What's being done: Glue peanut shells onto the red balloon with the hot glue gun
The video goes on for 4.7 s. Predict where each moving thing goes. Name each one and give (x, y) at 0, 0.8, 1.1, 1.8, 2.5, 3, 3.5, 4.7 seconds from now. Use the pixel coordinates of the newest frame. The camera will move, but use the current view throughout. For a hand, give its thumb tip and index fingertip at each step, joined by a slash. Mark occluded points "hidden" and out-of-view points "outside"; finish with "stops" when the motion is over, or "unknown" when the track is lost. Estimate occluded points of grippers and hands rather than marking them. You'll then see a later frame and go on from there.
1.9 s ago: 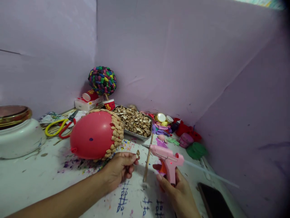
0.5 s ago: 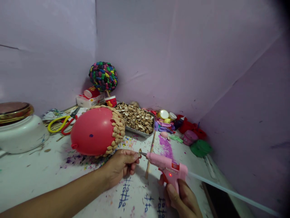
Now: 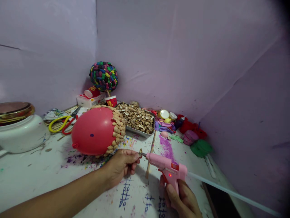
right hand: (168, 181)/(161, 185) (166, 182)/(164, 192) (166, 183)/(163, 186) (167, 183)/(162, 182) (167, 183)/(162, 184) (168, 184)/(162, 180) (167, 184)/(163, 186) (167, 186)/(162, 176)

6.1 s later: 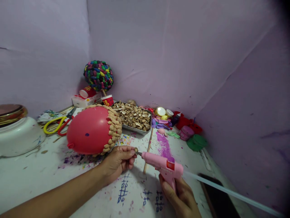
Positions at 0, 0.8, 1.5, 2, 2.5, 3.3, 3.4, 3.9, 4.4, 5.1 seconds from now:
right hand: (163, 182)/(158, 180) (164, 180)/(157, 173) (163, 182)/(159, 178) (163, 182)/(157, 176) (163, 184)/(160, 177) (163, 182)/(157, 179) (164, 182)/(157, 175) (165, 182)/(158, 176) (164, 184)/(161, 179) (165, 180)/(160, 180)

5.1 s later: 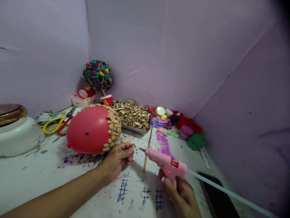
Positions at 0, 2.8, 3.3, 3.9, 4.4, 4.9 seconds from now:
pink hot glue gun: (169, 165) hidden hidden (179, 162) (176, 163) (173, 165)
peanut shell: (134, 147) (261, 171) (264, 174) (152, 132) (139, 144) (140, 147)
left hand: (137, 149)/(133, 150) (250, 177)/(256, 168) (248, 182)/(245, 172) (154, 136)/(157, 137) (142, 147)/(137, 148) (142, 148)/(137, 150)

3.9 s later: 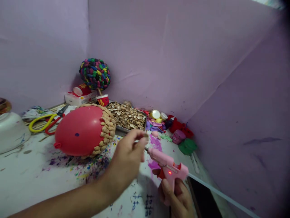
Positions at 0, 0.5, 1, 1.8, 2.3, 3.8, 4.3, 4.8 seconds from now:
pink hot glue gun: (170, 167) (167, 168) (165, 170) (164, 170) (164, 170) (165, 167) (155, 149) (154, 150)
peanut shell: (146, 136) (132, 147) (133, 150) (133, 150) (133, 150) (130, 147) (115, 140) (60, 99)
left hand: (148, 140)/(151, 141) (135, 150)/(130, 152) (135, 152)/(130, 154) (135, 151)/(130, 153) (136, 152)/(130, 154) (133, 149)/(127, 151) (116, 141)/(111, 142) (59, 100)/(55, 101)
right hand: (163, 178)/(156, 172) (162, 181)/(155, 178) (160, 184)/(154, 182) (156, 185)/(153, 180) (156, 185)/(153, 184) (159, 180)/(155, 180) (153, 157)/(155, 161) (139, 142)/(140, 137)

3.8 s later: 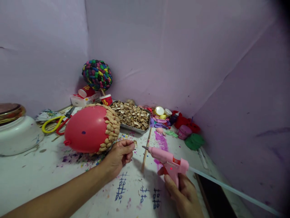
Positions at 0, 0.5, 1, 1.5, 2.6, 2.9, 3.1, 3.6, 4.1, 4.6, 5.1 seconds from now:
pink hot glue gun: (171, 162) (160, 144) (159, 147) (159, 149) stops
red balloon partly covered in peanut shells: (92, 129) (92, 129) (92, 129) (102, 135) (107, 139) (109, 142) (108, 143) (105, 147) (105, 146) (105, 146) (106, 143)
peanut shell: (135, 144) (119, 137) (66, 101) (69, 104) (66, 116) (75, 123) (75, 127) (73, 131) (70, 137) (66, 143) (84, 123)
left hand: (138, 145)/(133, 147) (121, 137)/(116, 139) (65, 101)/(62, 102) (71, 107)/(66, 107) (66, 115)/(67, 117) (74, 122)/(76, 122) (77, 128)/(76, 127) (61, 144)/(57, 149) (60, 142)/(71, 147) (63, 144)/(66, 145) (82, 119)/(84, 121)
right hand: (165, 175)/(161, 174) (158, 153)/(161, 156) (143, 138)/(145, 133) (129, 119)/(116, 126) (126, 131)/(126, 125) (120, 134)/(127, 125) (116, 138)/(127, 126) (100, 149)/(120, 132) (100, 150)/(120, 133) (105, 146)/(122, 132) (113, 140)/(126, 130)

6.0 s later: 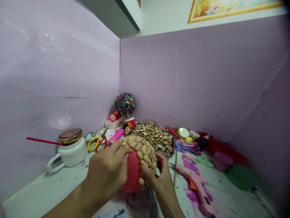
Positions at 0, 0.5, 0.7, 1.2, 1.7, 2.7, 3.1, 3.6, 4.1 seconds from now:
red balloon partly covered in peanut shells: (135, 163) (134, 164) (134, 164) (133, 163) (133, 164) (140, 169) (139, 172) stops
left hand: (123, 154)/(129, 153) (126, 158)/(131, 152) (126, 146)/(131, 150) (122, 149)/(128, 150) (123, 150)/(124, 153) (135, 171)/(132, 149) (134, 174)/(131, 152) (135, 175)/(132, 153) (135, 177)/(132, 155)
right hand: (145, 163)/(154, 153) (146, 162)/(154, 153) (146, 162)/(154, 153) (146, 162)/(154, 154) (144, 164)/(153, 155) (148, 169)/(152, 162) (150, 166)/(150, 164) (149, 168)/(149, 164) (153, 168)/(149, 162)

